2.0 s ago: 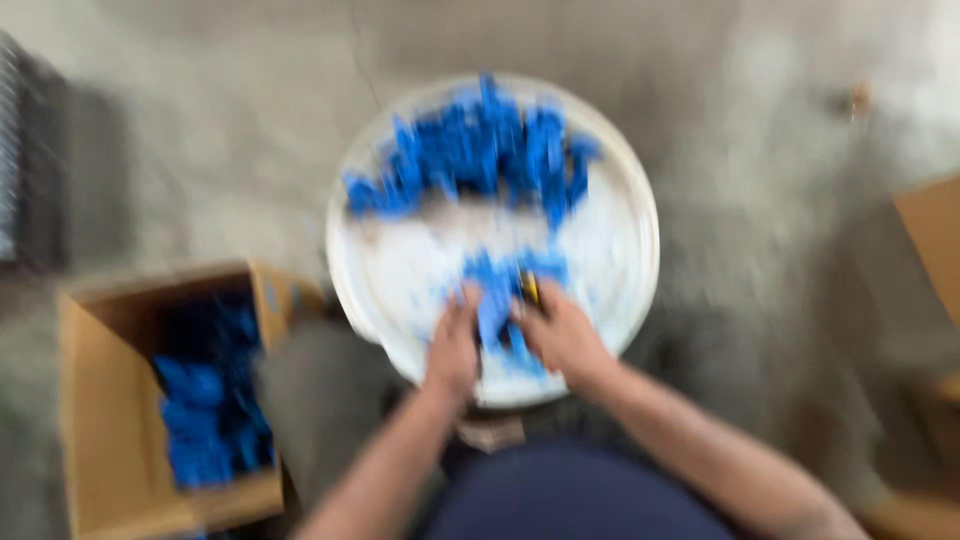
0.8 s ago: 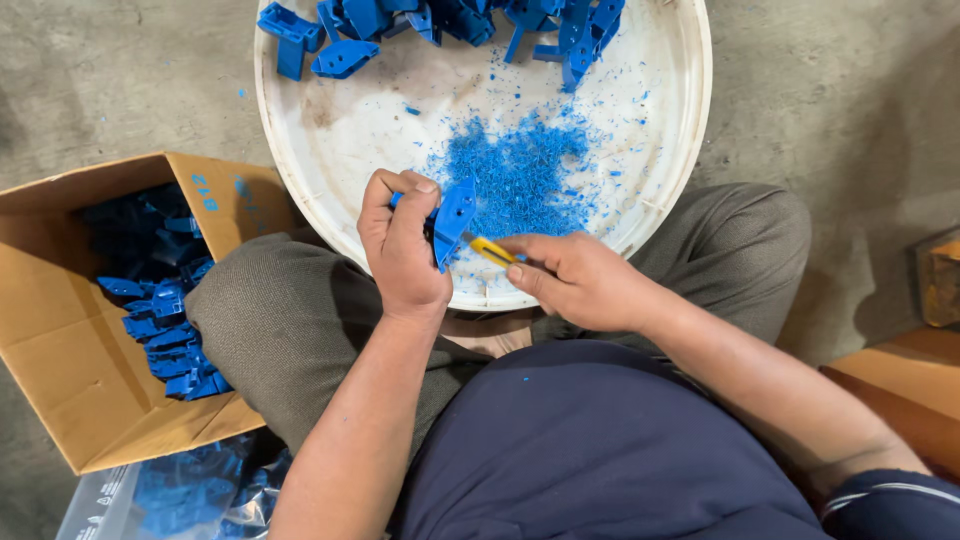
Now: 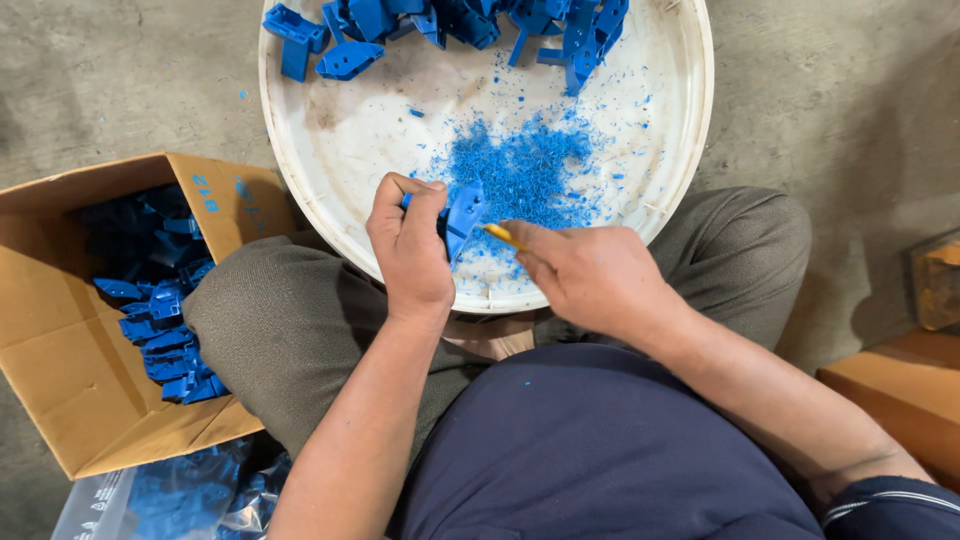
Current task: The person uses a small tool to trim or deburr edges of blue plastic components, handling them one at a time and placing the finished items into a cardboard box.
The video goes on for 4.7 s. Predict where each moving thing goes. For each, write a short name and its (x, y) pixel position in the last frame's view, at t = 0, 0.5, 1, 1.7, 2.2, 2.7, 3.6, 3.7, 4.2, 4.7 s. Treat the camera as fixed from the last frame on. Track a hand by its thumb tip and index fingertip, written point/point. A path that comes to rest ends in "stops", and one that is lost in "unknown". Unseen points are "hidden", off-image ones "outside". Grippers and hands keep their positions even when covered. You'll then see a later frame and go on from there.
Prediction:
blue plastic housing: (461, 219) (460, 215) (461, 218) (465, 215) (445, 164) (477, 179) (451, 223) (456, 239) (459, 226) (444, 233)
yellow utility knife: (502, 234) (495, 242) (495, 231) (498, 235) (503, 186) (516, 195) (487, 245) (487, 263) (486, 260) (493, 255)
left hand: (433, 187)/(429, 205) (435, 182)/(430, 208) (436, 186)/(429, 208) (439, 180)/(432, 208) (416, 144)/(414, 158) (463, 164)/(455, 136) (431, 200)/(428, 207) (440, 189)/(437, 198) (442, 199)/(439, 211) (426, 210)/(425, 219)
right hand: (520, 262)/(504, 228) (519, 265)/(502, 233) (516, 253)/(498, 213) (513, 256)/(502, 218) (531, 231)/(514, 197) (526, 221)/(512, 176) (503, 274)/(476, 242) (499, 269)/(467, 234) (506, 278)/(479, 252) (521, 278)/(503, 244)

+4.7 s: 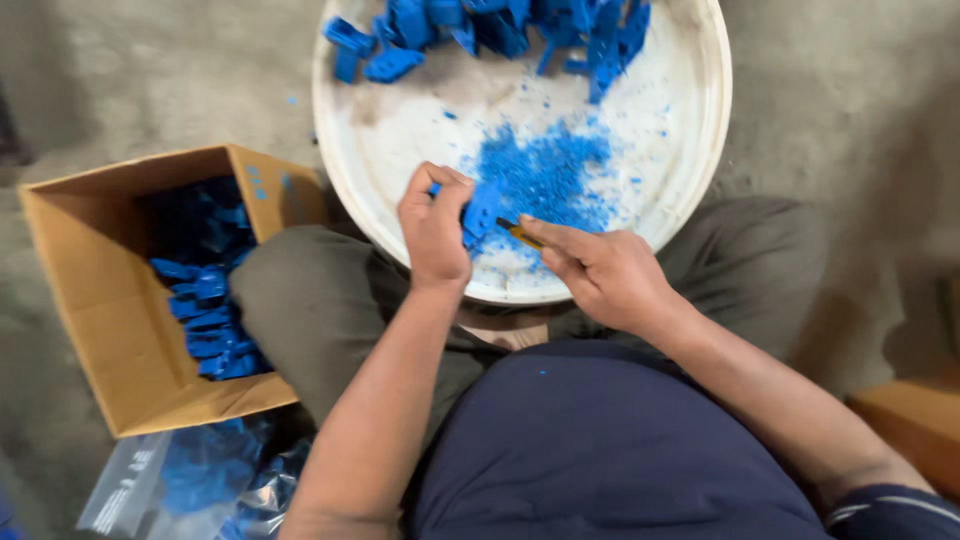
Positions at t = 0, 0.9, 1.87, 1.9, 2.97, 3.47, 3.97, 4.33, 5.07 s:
blue plastic housing: (477, 214) (484, 207) (480, 206) (480, 205) (511, 217) (477, 206) (466, 164) (489, 201) (509, 217)
yellow utility knife: (523, 235) (512, 237) (521, 233) (526, 226) (541, 185) (569, 173) (545, 184) (550, 202) (535, 229)
left hand: (461, 192)/(459, 201) (470, 177)/(461, 187) (465, 173)/(457, 190) (465, 174)/(456, 190) (517, 213)/(508, 207) (489, 218)/(451, 173) (505, 167)/(477, 131) (527, 226)/(502, 171) (539, 255)/(523, 201)
right hand: (551, 258)/(533, 225) (535, 249)/(508, 223) (534, 250)/(511, 219) (537, 247)/(514, 214) (531, 210)/(539, 219) (571, 204)/(554, 189) (562, 189)/(552, 178) (560, 210)/(548, 189) (549, 236)/(547, 219)

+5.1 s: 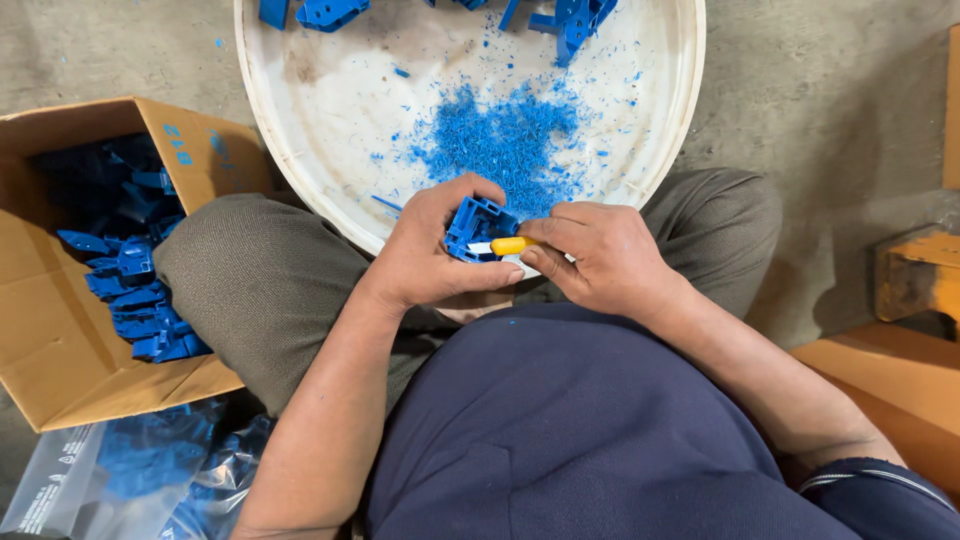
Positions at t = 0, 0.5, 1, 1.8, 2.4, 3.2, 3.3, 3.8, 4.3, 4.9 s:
blue plastic housing: (480, 231) (478, 225) (477, 215) (470, 209) (478, 232) (479, 232) (480, 229) (481, 232) (484, 235) (478, 223)
yellow utility knife: (510, 246) (506, 238) (506, 228) (518, 210) (516, 234) (518, 229) (518, 225) (519, 228) (515, 228) (510, 217)
left hand: (513, 279)/(498, 213) (521, 264)/(501, 209) (529, 243)/(494, 199) (536, 236)/(487, 184) (527, 270)/(493, 207) (530, 262)/(493, 206) (531, 255)/(493, 204) (505, 240)/(488, 197) (506, 244)/(496, 200) (535, 241)/(483, 196)
right hand: (525, 256)/(525, 235) (526, 251)/(521, 227) (523, 243)/(518, 220) (531, 218)/(524, 219) (525, 243)/(527, 228) (526, 241)/(532, 226) (529, 238)/(530, 225) (533, 229)/(540, 233) (526, 231)/(539, 234) (539, 232)/(515, 198)

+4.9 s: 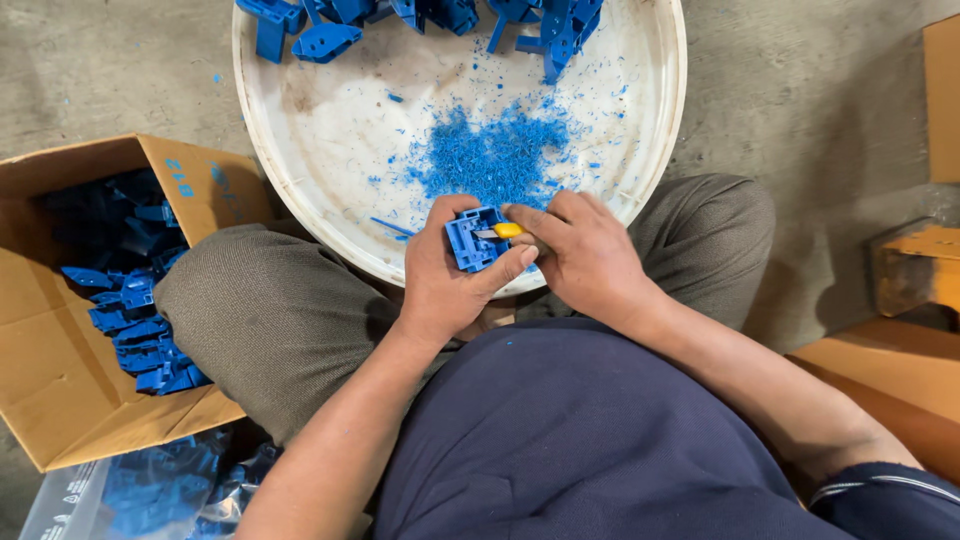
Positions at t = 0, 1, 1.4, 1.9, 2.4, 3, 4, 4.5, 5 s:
blue plastic housing: (477, 239) (482, 245) (470, 235) (459, 215) (436, 208) (457, 238) (478, 250) (481, 256) (459, 253)
yellow utility knife: (509, 231) (501, 246) (516, 232) (499, 208) (507, 200) (514, 235) (514, 246) (511, 251) (498, 255)
left hand: (533, 254)/(481, 212) (529, 257)/(488, 223) (529, 258)/(485, 217) (505, 235)/(449, 190) (487, 236)/(444, 195) (514, 277)/(481, 217) (525, 285)/(494, 225) (526, 284)/(492, 230) (511, 282)/(498, 228)
right hand: (537, 245)/(512, 213) (520, 257)/(521, 259) (533, 249)/(527, 235) (518, 222)/(508, 205) (515, 217)/(513, 201) (537, 251)/(535, 237) (529, 259)/(519, 235) (521, 260)/(518, 247) (521, 266)/(514, 253)

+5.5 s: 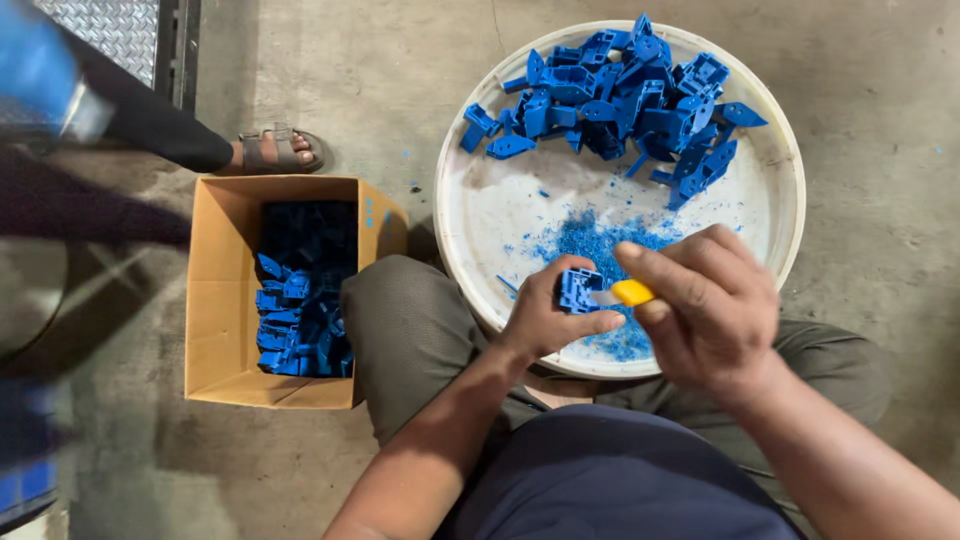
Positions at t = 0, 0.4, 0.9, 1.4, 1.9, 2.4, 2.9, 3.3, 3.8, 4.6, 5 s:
blue plastic housing: (579, 291) (599, 302) (612, 313) (611, 313) (610, 311) (613, 308) (609, 308) (610, 314) (610, 313) stops
yellow utility knife: (631, 293) (654, 325) (633, 326) (632, 328) (630, 327) (635, 320) (641, 328) (636, 327) (634, 327) (634, 327) (638, 318)
left hand: (610, 320)/(591, 276) (620, 351)/(617, 290) (633, 360)/(633, 300) (632, 355)/(632, 306) (638, 350)/(634, 302) (645, 346)/(634, 298) (633, 353)/(631, 301) (630, 358)/(633, 307) (632, 357)/(633, 306) (632, 353)/(633, 307) (642, 344)/(633, 298)
right hand: (624, 305)/(619, 267) (667, 333)/(655, 308) (642, 339)/(649, 316) (644, 341)/(646, 318) (640, 340)/(644, 316) (646, 335)/(646, 314) (648, 336)/(651, 322) (640, 339)/(648, 323) (640, 339)/(647, 324) (641, 340)/(645, 323) (645, 331)/(649, 315)

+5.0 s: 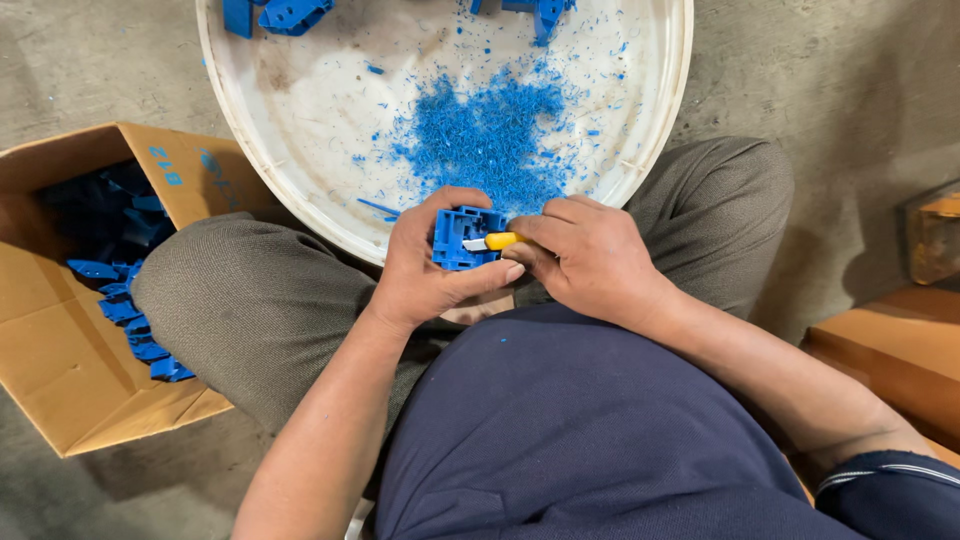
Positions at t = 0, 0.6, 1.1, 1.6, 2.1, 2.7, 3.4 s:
left hand: (514, 275)/(490, 215) (510, 284)/(489, 219) (517, 273)/(483, 207) (521, 277)/(485, 209) (523, 275)/(487, 211) (516, 273)/(483, 211) (505, 298)/(483, 228)
right hand: (515, 252)/(514, 232) (514, 255)/(522, 250) (519, 250)/(519, 241) (517, 250)/(516, 237) (517, 249)/(516, 235) (510, 243)/(520, 252) (506, 259)/(512, 257)

